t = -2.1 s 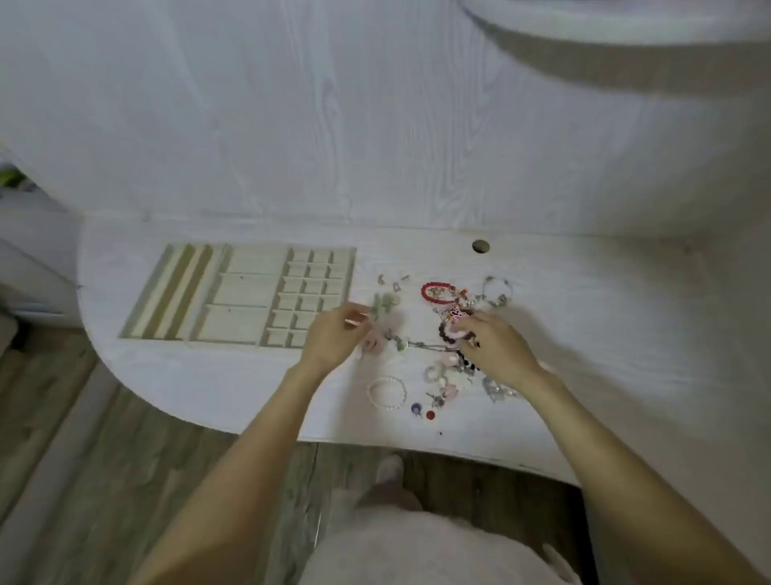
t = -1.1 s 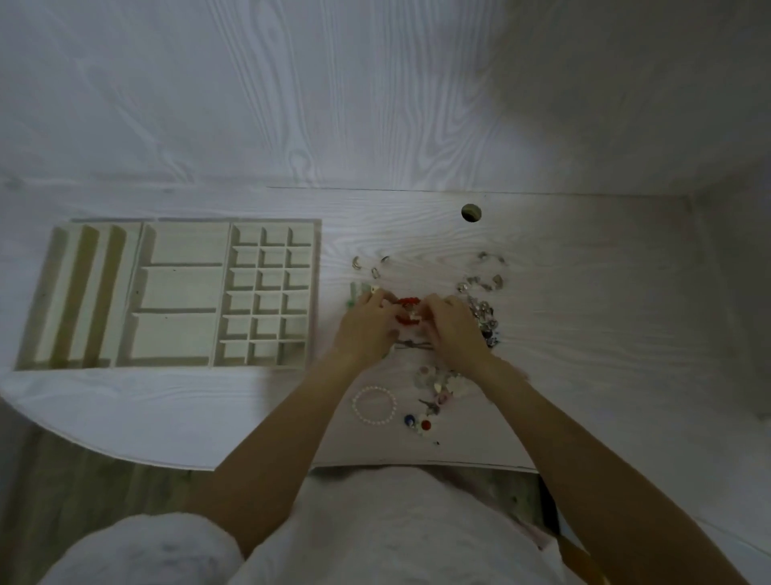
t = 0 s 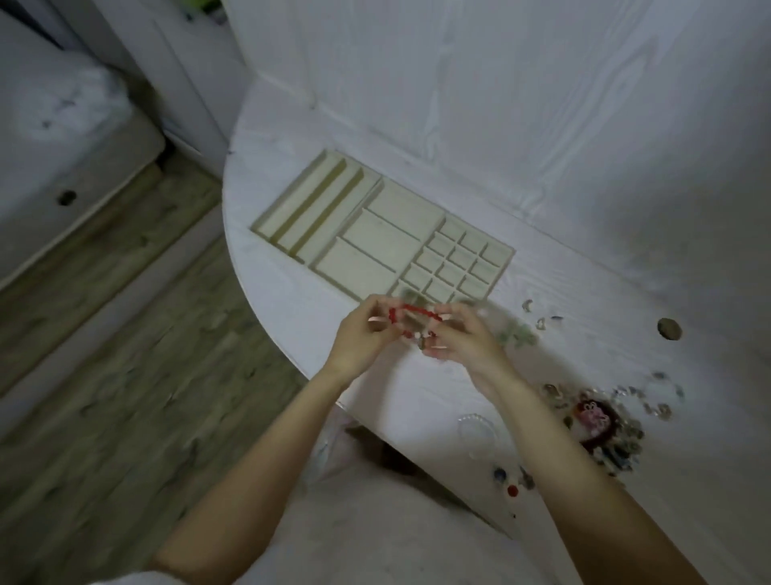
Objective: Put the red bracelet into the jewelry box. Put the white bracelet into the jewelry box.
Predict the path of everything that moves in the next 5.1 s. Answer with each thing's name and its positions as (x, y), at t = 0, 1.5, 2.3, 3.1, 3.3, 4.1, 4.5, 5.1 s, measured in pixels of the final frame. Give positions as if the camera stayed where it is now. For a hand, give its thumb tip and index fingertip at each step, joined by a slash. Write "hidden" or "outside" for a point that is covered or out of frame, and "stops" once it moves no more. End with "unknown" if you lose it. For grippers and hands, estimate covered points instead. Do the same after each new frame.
red bead bracelet: (414, 323) (386, 204) stops
white pearl bracelet: (476, 434) (476, 434) (476, 434) (478, 413) (464, 360) (414, 217) stops
left hand: (400, 329)/(401, 310) (368, 200)/(366, 203) (448, 299)/(456, 291) (466, 409)/(467, 403) (449, 353)/(451, 351) (386, 229)/(396, 214) (398, 233)/(402, 230) (407, 225)/(407, 215)
right hand: (431, 322)/(433, 312) (405, 208)/(400, 210) (501, 319)/(502, 316) (496, 409)/(498, 414) (468, 343)/(475, 339) (437, 198)/(428, 194) (427, 230)/(422, 228) (422, 226)/(421, 224)

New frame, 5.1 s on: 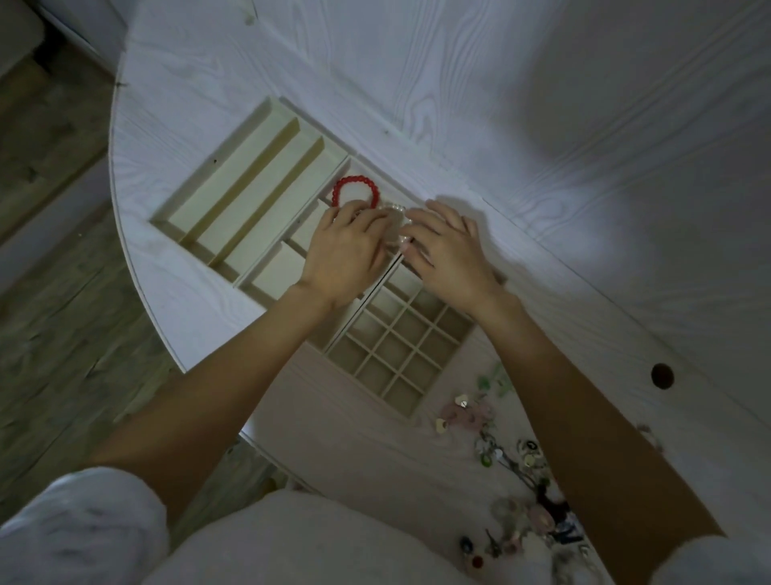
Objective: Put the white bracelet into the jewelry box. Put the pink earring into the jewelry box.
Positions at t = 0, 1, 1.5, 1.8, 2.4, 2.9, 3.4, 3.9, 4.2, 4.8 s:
pink earring: (451, 417) (431, 442) (421, 455) (401, 452) (403, 398) (398, 399) (396, 399) stops
left hand: (384, 240)/(384, 220) (436, 466)/(442, 453) (407, 465)/(418, 451) (394, 458)/(400, 448) (354, 382)/(377, 364) (371, 404)/(392, 384) (374, 402)/(391, 381) (371, 407)/(388, 395) (375, 411)/(385, 392) (380, 404)/(385, 395)
right hand: (404, 242)/(401, 233) (478, 452)/(469, 426) (425, 468)/(425, 451) (406, 457)/(409, 450) (439, 407)/(431, 396) (408, 399)/(409, 396) (407, 411)/(409, 406) (408, 414)/(405, 406) (397, 407)/(404, 404) (393, 405)/(394, 399)

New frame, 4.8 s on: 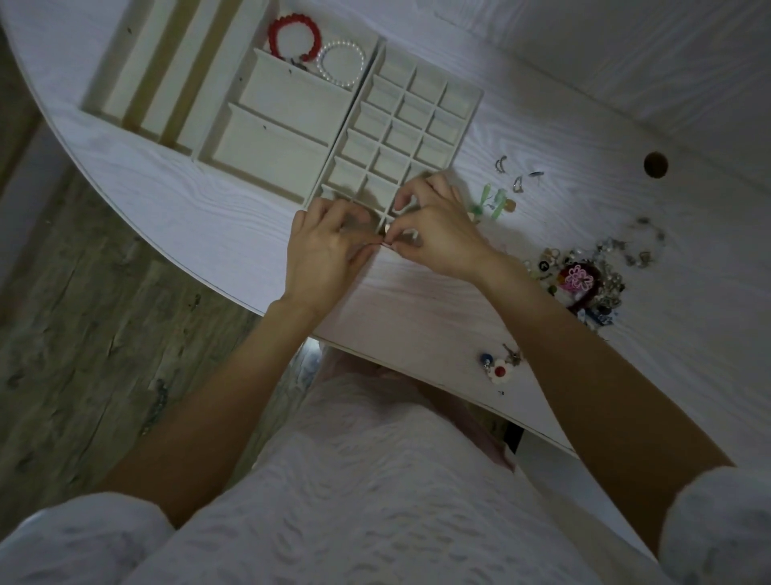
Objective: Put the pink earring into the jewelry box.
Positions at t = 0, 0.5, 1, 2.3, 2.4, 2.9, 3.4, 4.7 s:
pink earring: hidden hidden hidden (449, 245) (435, 240) (402, 237) (389, 237) (394, 239)
left hand: (374, 243)/(378, 237) (371, 242)/(369, 235) (373, 244)/(378, 239) (428, 257)/(424, 227) (423, 256)/(422, 229) (394, 237)/(396, 230) (380, 230)/(388, 224) (374, 241)/(384, 236)
right hand: (389, 245)/(388, 241) (402, 231)/(405, 232) (401, 225)/(408, 224) (455, 237)/(450, 238) (441, 235)/(438, 229) (397, 240)/(395, 212) (418, 235)/(407, 213) (402, 229)/(396, 227)

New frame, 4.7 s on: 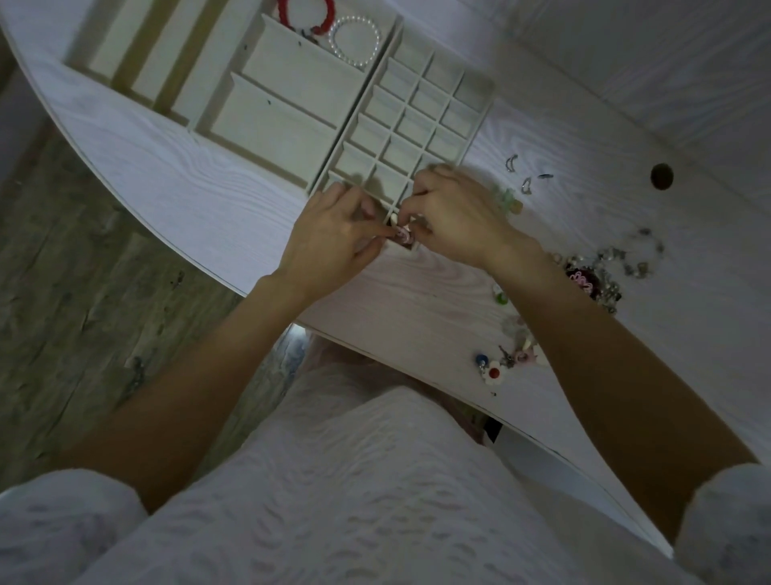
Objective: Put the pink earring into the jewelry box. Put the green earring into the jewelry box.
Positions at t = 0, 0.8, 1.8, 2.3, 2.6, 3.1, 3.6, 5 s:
green earring: (495, 201) (495, 201) (495, 201) (495, 201) (495, 201) (496, 202) (500, 198) (423, 198)
left hand: (381, 232)/(392, 228) (389, 234)/(390, 225) (391, 240)/(395, 230) (391, 240)/(391, 229) (390, 238)/(395, 230) (400, 233)/(400, 214) (495, 194)/(500, 182) (404, 201)/(409, 190)
right hand: (411, 222)/(404, 220) (411, 233)/(415, 228) (416, 222)/(414, 222) (427, 223)/(419, 218) (424, 221)/(424, 216) (509, 192)/(512, 193) (496, 199)/(499, 200) (446, 196)/(425, 189)

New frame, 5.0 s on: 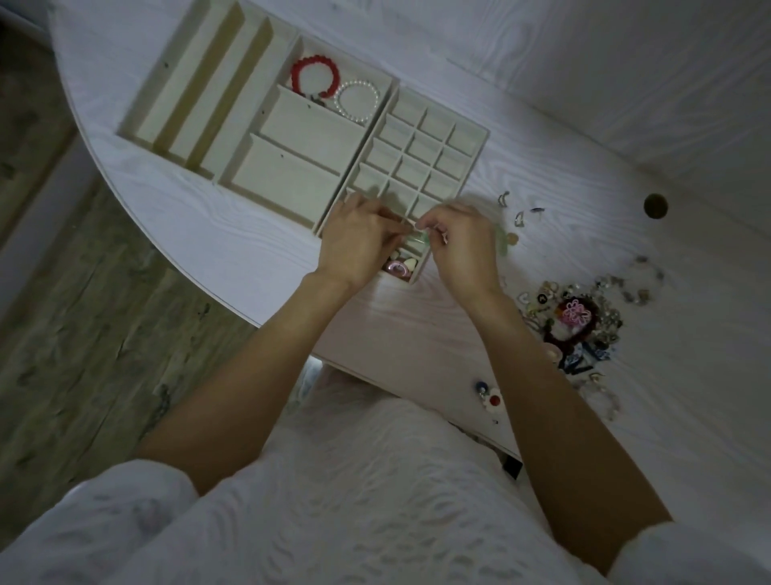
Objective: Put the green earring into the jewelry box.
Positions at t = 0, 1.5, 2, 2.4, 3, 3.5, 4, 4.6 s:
green earring: (501, 239) (500, 240) (479, 247) (460, 253) (424, 232) (413, 220) (420, 234) (416, 236)
left hand: (400, 237)/(405, 227) (458, 233)/(465, 219) (480, 254)/(480, 249) (440, 246)/(440, 243) (409, 219)/(419, 214) (400, 222)/(408, 210) (414, 232)/(405, 229) (397, 233)/(398, 225)
right hand: (439, 232)/(419, 226) (506, 253)/(509, 254) (512, 262)/(514, 260) (470, 263)/(471, 264) (441, 239)/(438, 238) (425, 226)/(419, 213) (428, 242)/(433, 236) (433, 235)/(436, 233)

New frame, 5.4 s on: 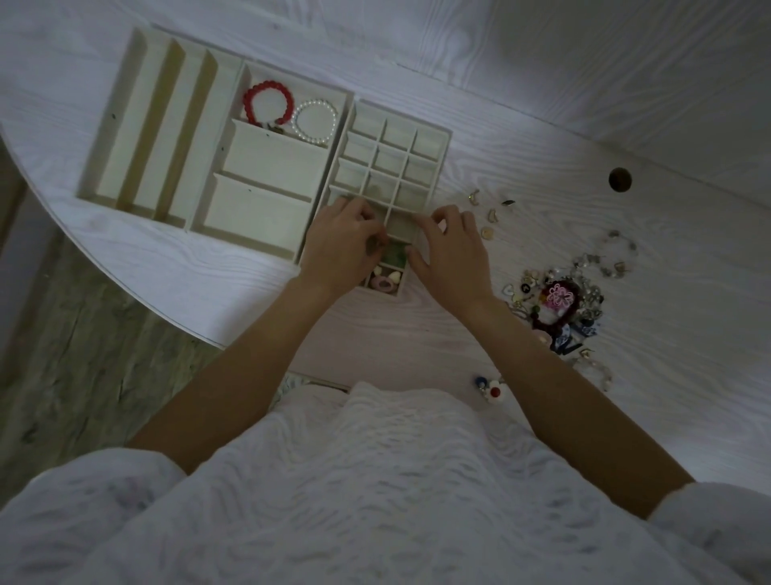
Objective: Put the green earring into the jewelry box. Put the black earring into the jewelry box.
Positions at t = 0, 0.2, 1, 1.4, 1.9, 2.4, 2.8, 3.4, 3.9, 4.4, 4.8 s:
black and gold square earring: (487, 233) (487, 233) (487, 233) (487, 233) (487, 233) (481, 234) (466, 237) (383, 167) (377, 165) stops
left hand: (376, 248)/(377, 242) (378, 250)/(379, 246) (379, 259)/(373, 260) (379, 261)/(373, 261) (373, 267)/(375, 260) (369, 272)/(372, 250) (371, 268)/(368, 256) (314, 222)/(311, 204) (309, 221)/(310, 206) (358, 242)/(343, 223) (408, 264)/(403, 242)
right hand: (413, 245)/(422, 221) (414, 243)/(421, 239) (414, 248)/(411, 243) (406, 247)/(410, 253) (414, 259)/(411, 242) (483, 230)/(489, 228) (474, 240)/(465, 238) (387, 158)/(381, 157) (378, 148)/(382, 147) (479, 221)/(472, 208) (505, 198)/(510, 203)

